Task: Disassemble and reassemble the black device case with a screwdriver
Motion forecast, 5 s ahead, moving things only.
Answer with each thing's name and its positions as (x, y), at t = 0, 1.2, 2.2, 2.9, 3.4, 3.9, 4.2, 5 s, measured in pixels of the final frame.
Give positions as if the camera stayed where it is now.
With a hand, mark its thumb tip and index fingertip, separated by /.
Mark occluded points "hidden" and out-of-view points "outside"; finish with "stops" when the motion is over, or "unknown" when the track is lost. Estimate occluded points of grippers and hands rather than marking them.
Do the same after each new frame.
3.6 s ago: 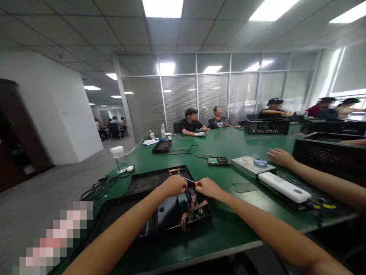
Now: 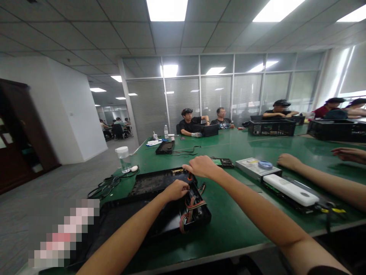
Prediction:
orange-handled screwdriver: (190, 178) (198, 183) (213, 229) (208, 189) (206, 172) (195, 186) (195, 185) (204, 181)
black case half with ribbon cables: (154, 220) (154, 220) (158, 219) (155, 202) (153, 186) stops
black case half with small gold circuit board: (163, 181) (163, 181) (166, 179) (159, 181) (156, 214) (158, 216) stops
left hand: (186, 192)/(188, 194) (172, 201)/(171, 203) (165, 187)/(164, 187) (159, 201)/(161, 198) (155, 237)/(156, 234) (166, 197)/(166, 191) (177, 198)/(178, 189) (191, 194)/(192, 197)
right hand: (185, 167)/(193, 168) (196, 191)/(196, 194) (219, 231)/(212, 226) (195, 192)/(195, 191) (207, 176)/(205, 174) (195, 190)/(197, 190) (197, 189)/(199, 189) (207, 181)/(206, 181)

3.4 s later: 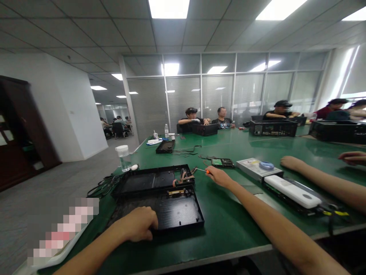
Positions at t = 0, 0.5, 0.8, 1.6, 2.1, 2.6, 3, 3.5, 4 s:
orange-handled screwdriver: (207, 172) (195, 186) (196, 185) (205, 180) (207, 172) (205, 171) (201, 179) stops
left hand: (155, 236)/(156, 233) (167, 196)/(166, 190) (178, 197)/(178, 188) (192, 194)/(193, 196) (191, 194)/(193, 196) unknown
right hand: (207, 175)/(206, 173) (196, 190)/(197, 190) (197, 188)/(199, 189) (208, 181)/(207, 181) (206, 176)/(209, 177) (210, 162)/(210, 165) (204, 171)/(205, 173) stops

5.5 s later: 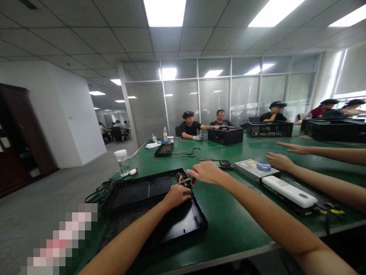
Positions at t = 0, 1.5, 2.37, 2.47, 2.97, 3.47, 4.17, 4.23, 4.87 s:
orange-handled screwdriver: (193, 182) (200, 231) (200, 182) (200, 178) (212, 180) (204, 189) (201, 191) (202, 188) (206, 183)
black case half with ribbon cables: (148, 191) (148, 190) (146, 202) (144, 216) (152, 223) stops
black case half with small gold circuit board: (156, 222) (153, 225) (158, 190) (158, 186) stops
left hand: (191, 198)/(191, 197) (166, 192)/(165, 188) (161, 223)/(160, 221) (158, 240)/(158, 239) (167, 212)/(164, 209) (161, 201)/(168, 191) (182, 193)/(185, 193) (184, 193)/(187, 192) (185, 194)/(189, 195)
right hand: (190, 173)/(197, 173) (201, 229)/(202, 228) (192, 190)/(187, 190) (199, 189)/(193, 182) (207, 181)/(209, 189) (203, 192)/(208, 193) (198, 194)/(202, 199) (199, 191)/(204, 196) (202, 186)/(209, 192)

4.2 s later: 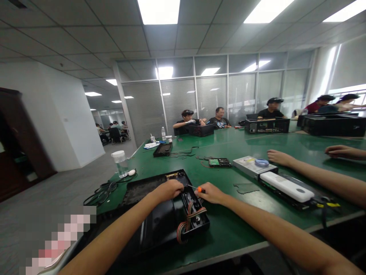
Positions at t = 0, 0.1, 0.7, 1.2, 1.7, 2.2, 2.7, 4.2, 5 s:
orange-handled screwdriver: (199, 189) (200, 187) (204, 182) (199, 180) (200, 183) (199, 185) (198, 187) (184, 183) (183, 181)
right hand: (196, 193)/(201, 197) (197, 190)/(202, 195) (200, 185)/(207, 190) (204, 189)/(201, 180) (206, 175)/(206, 179) (205, 178)/(204, 181) (205, 179)/(204, 183) (181, 173)/(185, 172) (181, 173)/(186, 170)

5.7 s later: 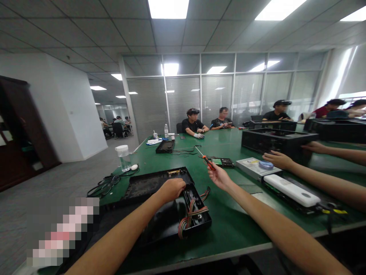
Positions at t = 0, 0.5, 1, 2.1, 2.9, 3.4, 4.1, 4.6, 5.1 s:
orange-handled screwdriver: (205, 158) (218, 166) (220, 245) (209, 186) (207, 183) (210, 179) stops
black case half with ribbon cables: (153, 218) (153, 218) (154, 221) (156, 183) stops
black case half with small gold circuit board: (158, 183) (158, 183) (160, 182) (159, 213) (154, 215) stops
left hand: (182, 191)/(184, 192) (173, 208)/(172, 204) (168, 191)/(165, 189) (162, 242)/(160, 244) (171, 201)/(172, 196) (187, 196)/(188, 199) (189, 203)/(191, 204) (191, 193)/(191, 194) (191, 194)/(190, 195)
right hand: (212, 164)/(210, 167) (209, 168)/(213, 175) (218, 240)/(203, 229) (209, 187)/(202, 173) (202, 185)/(205, 191) (205, 181)/(209, 187) stops

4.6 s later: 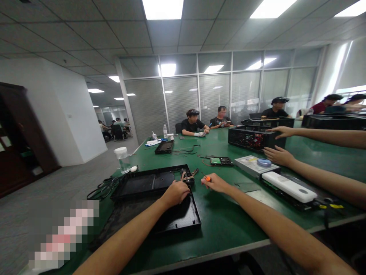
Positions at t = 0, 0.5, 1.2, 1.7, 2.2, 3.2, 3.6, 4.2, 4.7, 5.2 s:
orange-handled screwdriver: (208, 179) (207, 178) (204, 180) (201, 181) (195, 180) (191, 179) (205, 179) (204, 159) (195, 217) (202, 239)
black case half with small gold circuit board: (152, 215) (152, 215) (152, 215) (152, 215) (152, 215) (152, 215) (152, 215) (152, 215) (152, 217) (156, 224)
left hand: (189, 193)/(190, 194) (189, 194)/(189, 195) (188, 195)/(193, 186) (188, 195)/(191, 179) (190, 194)/(191, 190) (190, 196)/(191, 190) (188, 196)/(191, 192) (191, 200)/(192, 199) (160, 187)/(158, 185) (160, 191)/(162, 187)
right hand: (202, 181)/(206, 188) (203, 180)/(208, 185) (209, 168)/(209, 174) (208, 171)/(208, 176) (197, 171)/(197, 169) (185, 170)/(194, 169) (209, 165)/(208, 173) (213, 161)/(210, 164) (203, 218)/(197, 214) (211, 239)/(211, 235)

